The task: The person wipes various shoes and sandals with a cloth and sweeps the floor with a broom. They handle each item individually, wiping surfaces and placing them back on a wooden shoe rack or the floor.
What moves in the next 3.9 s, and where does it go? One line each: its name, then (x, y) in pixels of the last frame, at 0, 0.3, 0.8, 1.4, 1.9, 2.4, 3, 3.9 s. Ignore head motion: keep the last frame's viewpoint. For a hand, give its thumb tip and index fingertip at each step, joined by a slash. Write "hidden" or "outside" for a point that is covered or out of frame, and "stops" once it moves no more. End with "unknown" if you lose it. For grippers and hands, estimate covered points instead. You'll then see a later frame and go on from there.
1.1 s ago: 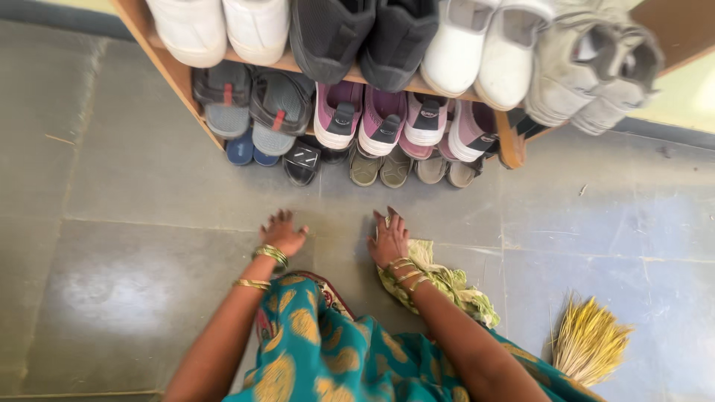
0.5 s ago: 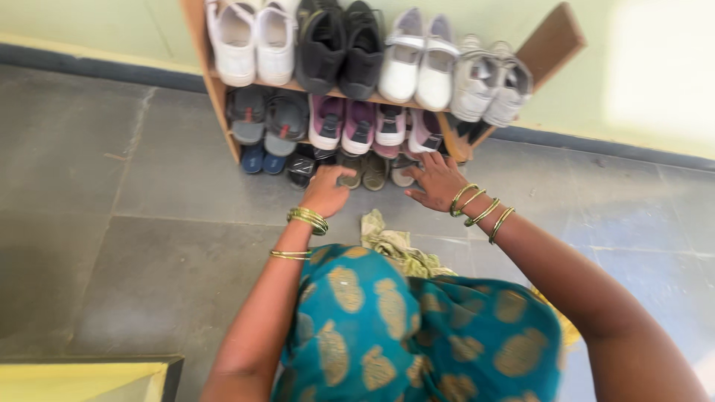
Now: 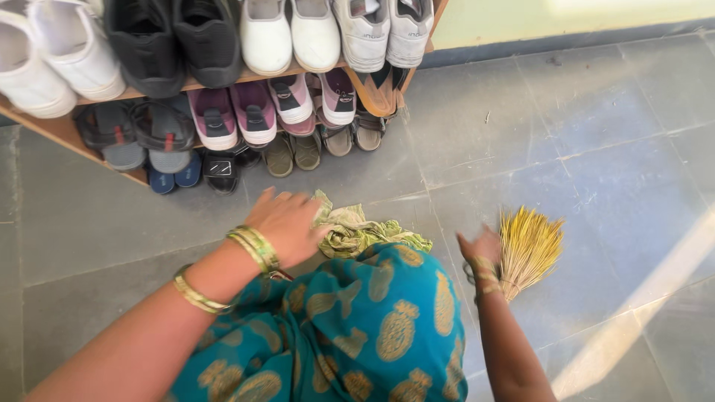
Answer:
short yellow straw broom: (525, 255) (525, 261) (469, 167) (436, 89) (569, 155) (576, 288) (499, 302) (622, 345)
left hand: (326, 227)/(317, 204) (308, 213)/(300, 188) (338, 211)/(336, 189) (349, 172)/(351, 164) (305, 174)/(308, 173) (342, 178)/(342, 187) (393, 201)/(396, 194) (383, 202)/(385, 185)
right hand: (452, 230)/(485, 219) (484, 284)/(521, 291) (448, 210)/(463, 206) (441, 127)/(451, 127) (523, 169)/(533, 169) (545, 294)/(569, 300) (512, 351)/(523, 354) (599, 313)/(590, 312)

